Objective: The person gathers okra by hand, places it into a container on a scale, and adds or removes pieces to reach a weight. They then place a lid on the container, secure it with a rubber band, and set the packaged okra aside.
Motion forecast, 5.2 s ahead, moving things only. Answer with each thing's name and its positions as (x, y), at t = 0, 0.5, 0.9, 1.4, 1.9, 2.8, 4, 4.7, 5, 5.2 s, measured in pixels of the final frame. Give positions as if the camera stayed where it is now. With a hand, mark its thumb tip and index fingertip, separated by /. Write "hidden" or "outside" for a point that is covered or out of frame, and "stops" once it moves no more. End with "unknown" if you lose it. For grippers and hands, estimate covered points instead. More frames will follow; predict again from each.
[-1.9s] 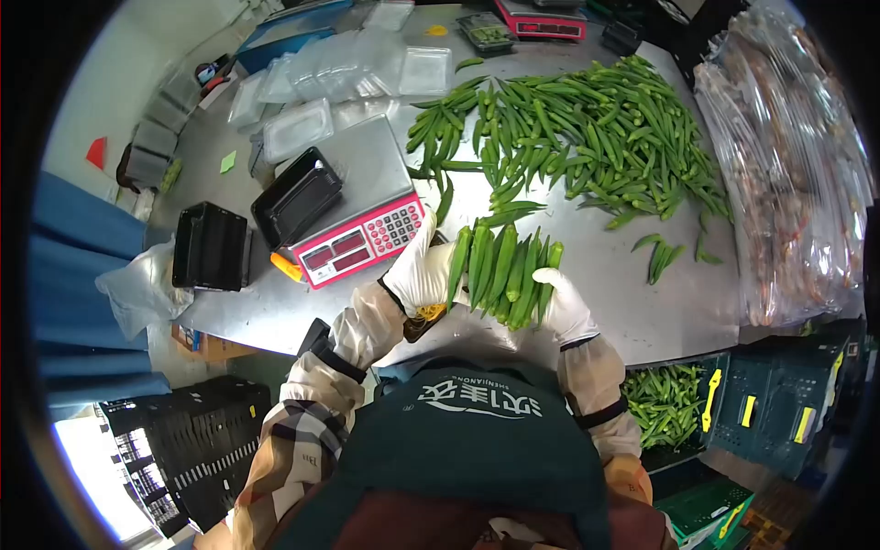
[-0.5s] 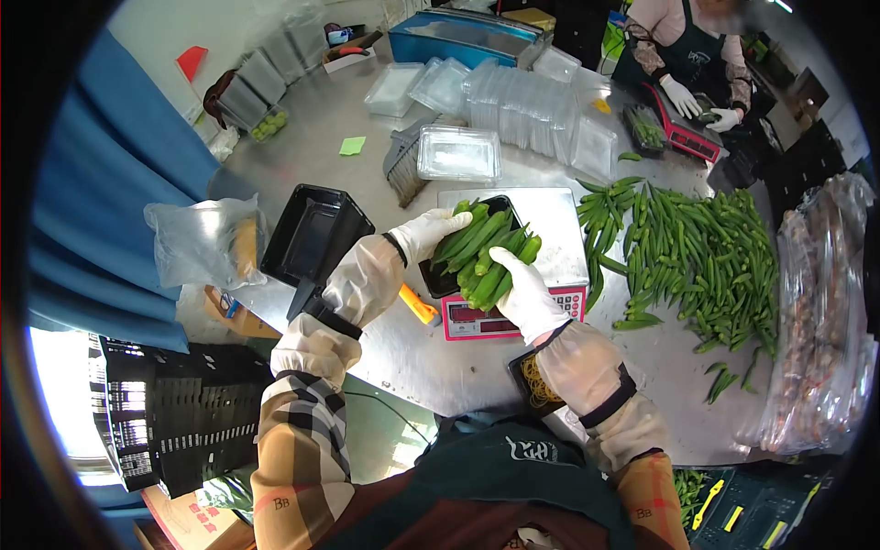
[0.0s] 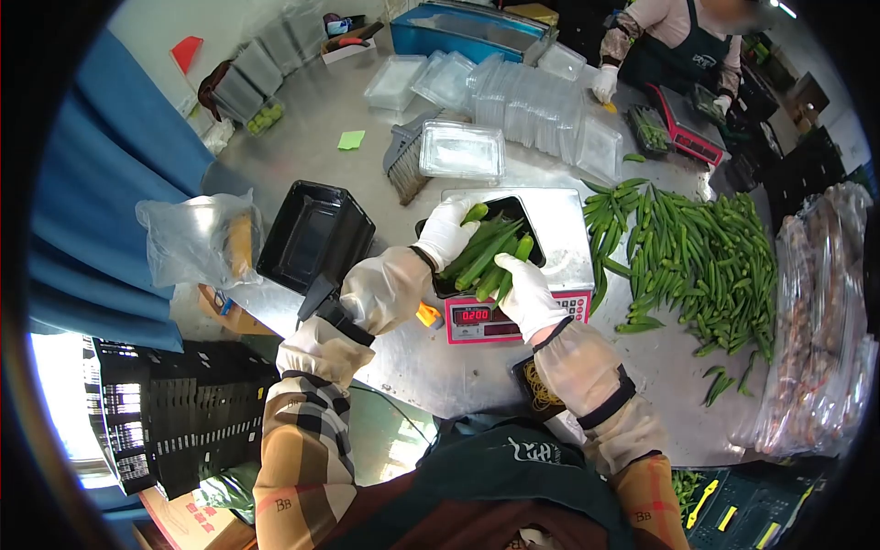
green okra pod: hidden hidden hidden hidden hidden hidden (513, 274) (580, 268) (580, 314) (651, 378)
left hand: (475, 223)/(482, 204) (477, 255)/(486, 240) (474, 248)/(488, 236) (482, 248)/(480, 234) (476, 254)/(483, 242) (466, 271)/(474, 251) (468, 268)/(462, 260) (535, 291)/(536, 291) (584, 313)/(589, 304) (611, 399)/(617, 376)
right hand: (499, 253)/(496, 247) (523, 239)/(522, 235) (494, 268)/(495, 233) (499, 272)/(506, 245) (504, 281)/(512, 253) (511, 283)/(508, 253) (519, 286)/(517, 255) (561, 275)/(548, 263) (578, 332)/(590, 308) (639, 382)/(642, 369)

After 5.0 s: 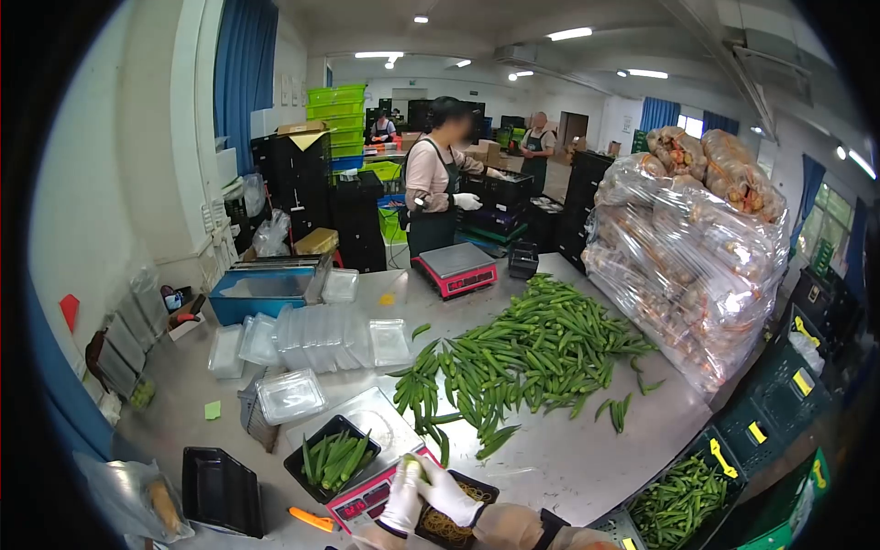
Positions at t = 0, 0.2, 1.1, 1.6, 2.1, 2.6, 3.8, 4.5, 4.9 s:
bunch of green okra: (334, 458) (334, 458) (334, 458) (350, 459) (353, 460) (352, 461) (340, 465) stops
green okra pod: (408, 465) (509, 467) hidden hidden hidden hidden hidden hidden hidden
few green okra pods: hidden hidden hidden (412, 407) (445, 420) (443, 437) (464, 437) hidden hidden
left hand: (408, 463)/(415, 455) (478, 501)/(477, 484) (296, 461)/(288, 452) (345, 468)/(339, 442) (349, 467)/(343, 439) (349, 465)/(342, 438) (284, 497)/(279, 484) (292, 477)/(290, 465) (306, 502)/(300, 491)
right hand: (413, 476)/(412, 457) (499, 476)/(499, 467) (372, 457)/(359, 444) (369, 447)/(366, 442) (454, 427)/(452, 417) (440, 448)/(445, 440) (473, 440)/(462, 439) (620, 456)/(621, 456) (612, 402)/(617, 404)

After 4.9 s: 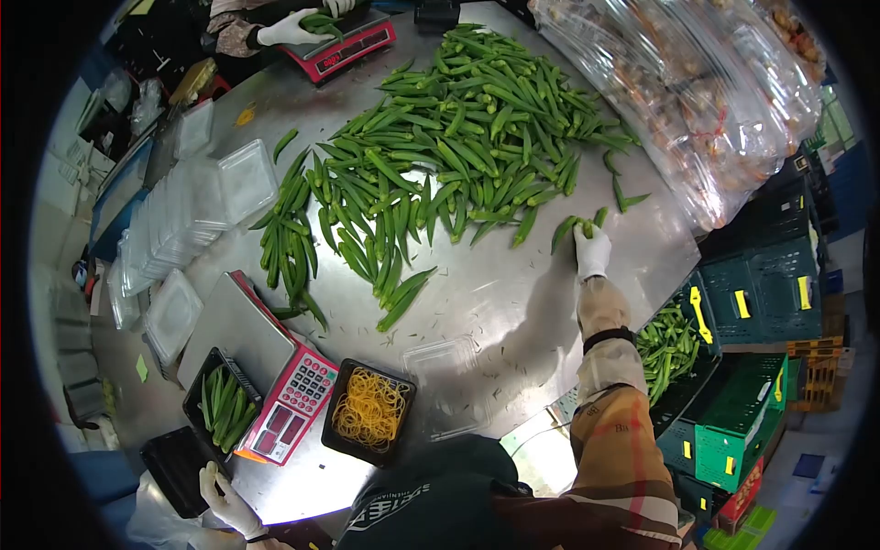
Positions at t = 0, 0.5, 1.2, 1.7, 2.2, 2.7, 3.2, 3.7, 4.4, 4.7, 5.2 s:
clear plastic lid: (172, 315) (172, 315) (172, 315) (172, 315) (172, 315) (171, 310) (166, 320) (140, 328) (210, 418) (214, 410) (214, 402)
pair of small okra pods: (582, 228) (539, 231) (192, 383) (209, 395) (209, 395) (209, 395) (209, 395) (209, 395) hidden hidden hidden
left hand: (217, 477)/(207, 467) (234, 468)/(224, 456) (245, 515)/(235, 510) (225, 518)/(216, 512) (160, 391)/(157, 384) (175, 345)/(176, 341) (167, 338)/(166, 337) (126, 334)/(120, 336) (174, 431)/(166, 419) (183, 407)/(179, 399) (179, 394)/(179, 388)
right hand: (578, 226)/(585, 228) (554, 219)/(530, 201) (194, 407)/(171, 391) (274, 378)/(264, 368) (332, 441)/(331, 438) (323, 398)/(322, 392) (320, 400)/(318, 396) (313, 393)/(310, 383) (215, 389)/(205, 357) (213, 391)/(202, 364) (216, 378)/(205, 354)

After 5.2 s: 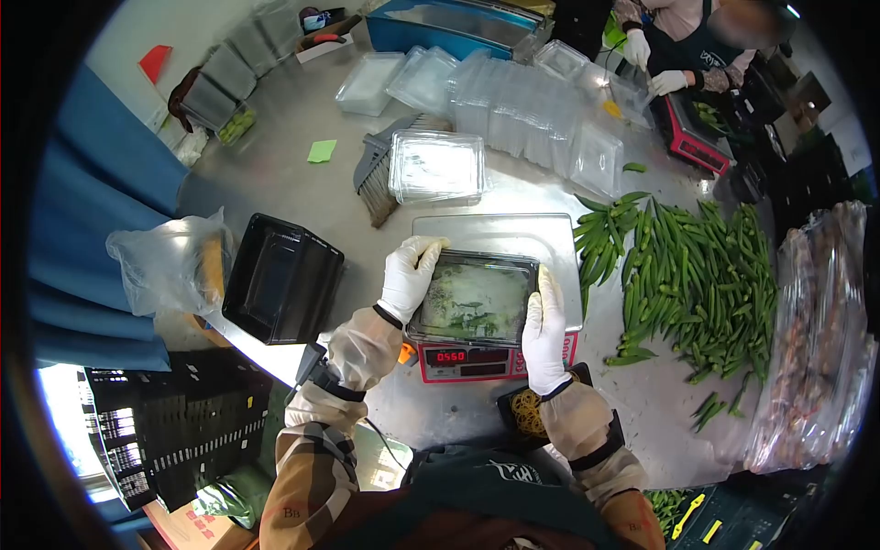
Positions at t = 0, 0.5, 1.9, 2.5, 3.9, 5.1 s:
bunch of green okra: (470, 305) (470, 305) (475, 311) (480, 435) (514, 443) (584, 519)
black plastic tray: (472, 298) (474, 299) (475, 306) (477, 424) (513, 434) (584, 512)
clear plastic lid: (473, 296) (475, 296) (477, 305) (488, 431) (520, 441) (587, 514)
yellow rubber band: hidden hidden hidden hidden (564, 418) (682, 490)
left hand: (437, 249)/(443, 244) (414, 249)/(416, 236) (408, 352)/(409, 339) (386, 412)/(430, 388) (473, 463)/(496, 433) (564, 502)/(568, 454)
right hand: (538, 297)/(546, 269) (543, 287)/(554, 264) (543, 343)/(532, 331) (569, 427)/(561, 420) (565, 421)/(570, 422) (669, 502)/(662, 485)

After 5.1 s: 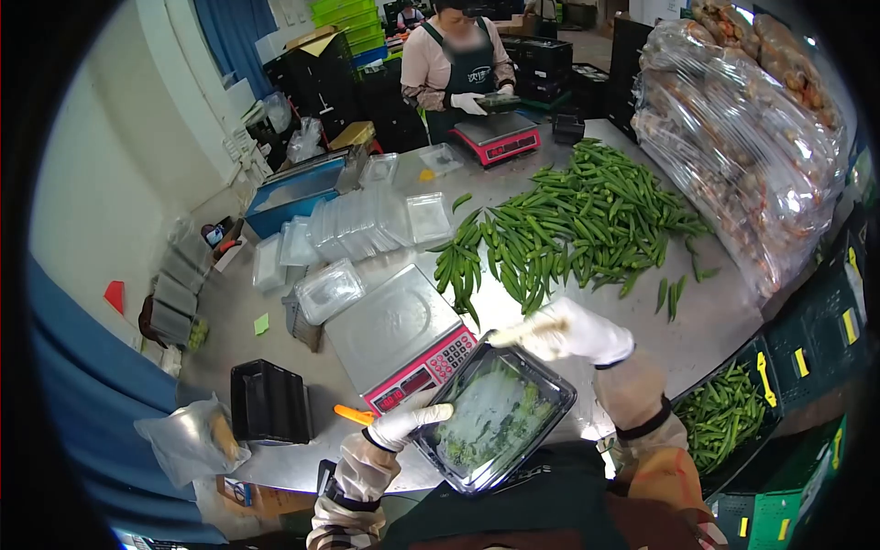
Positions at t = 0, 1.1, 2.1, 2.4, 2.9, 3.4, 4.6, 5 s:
bunch of green okra: (492, 419) (477, 181) (500, 172) (500, 172) (500, 172) (500, 172) (500, 172) hidden
black plastic tray: (492, 415) (517, 163) (587, 165) stops
clear plastic lid: (492, 414) (517, 162) (587, 165) stops
green okra pod: hidden hidden hidden hidden hidden (689, 304) (680, 296) (751, 342)
left hand: (451, 408)/(463, 388) (471, 175)/(472, 182) (627, 337)/(630, 309) (614, 323)/(603, 290) (592, 314)/(592, 289) (575, 323)/(573, 306) (598, 339)/(600, 316) (588, 336)/(591, 314)
right hand: (525, 350)/(500, 342) (680, 288)/(674, 287) (671, 304)/(667, 271) (680, 326)/(688, 293) (635, 303)/(637, 289) (744, 361)/(753, 349) (680, 303)/(678, 292) (751, 334)/(757, 325)

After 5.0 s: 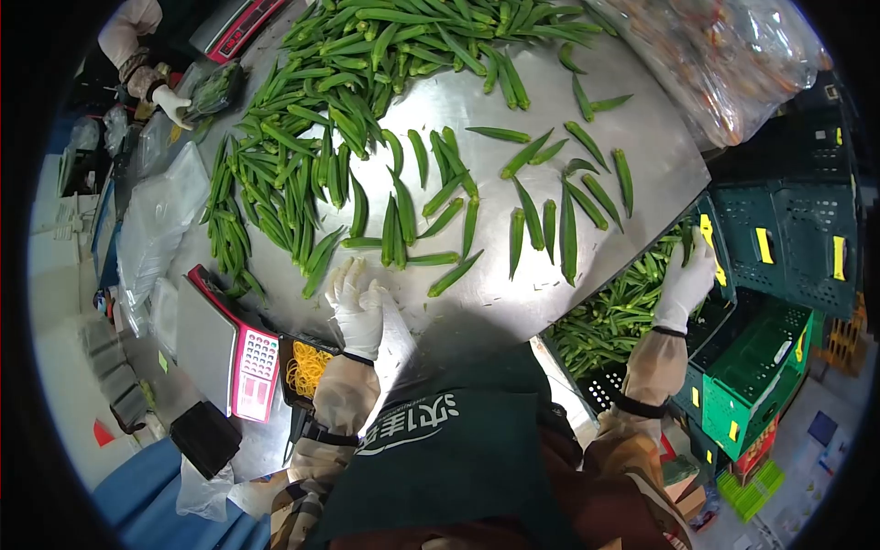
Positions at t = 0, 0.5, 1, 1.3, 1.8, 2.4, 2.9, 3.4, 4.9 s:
handful of green okra: (594, 202) (594, 202) (594, 202) (584, 187) (618, 123) (575, 126) (623, 87) (583, 79) (477, 285)
small handful of green okra: (512, 144) (512, 144) (512, 144) (512, 144) (512, 144) (512, 144) (519, 151) (508, 66) (426, 292)
left hand: (373, 289)/(362, 262) (395, 286)/(387, 259) (412, 288)/(408, 260) (410, 283)/(406, 256) (401, 273)/(396, 249) (432, 169)/(428, 145) (509, 171)/(510, 139) (515, 81)/(495, 69) (444, 282)/(451, 266)
right hand: (685, 246)/(699, 231) (571, 249)/(565, 233) (646, 243)/(654, 228) (582, 203)/(592, 179) (604, 134)/(619, 118) (582, 138)/(583, 116) (615, 96)/(630, 94) (579, 97)/(593, 77) (473, 302)/(461, 271)

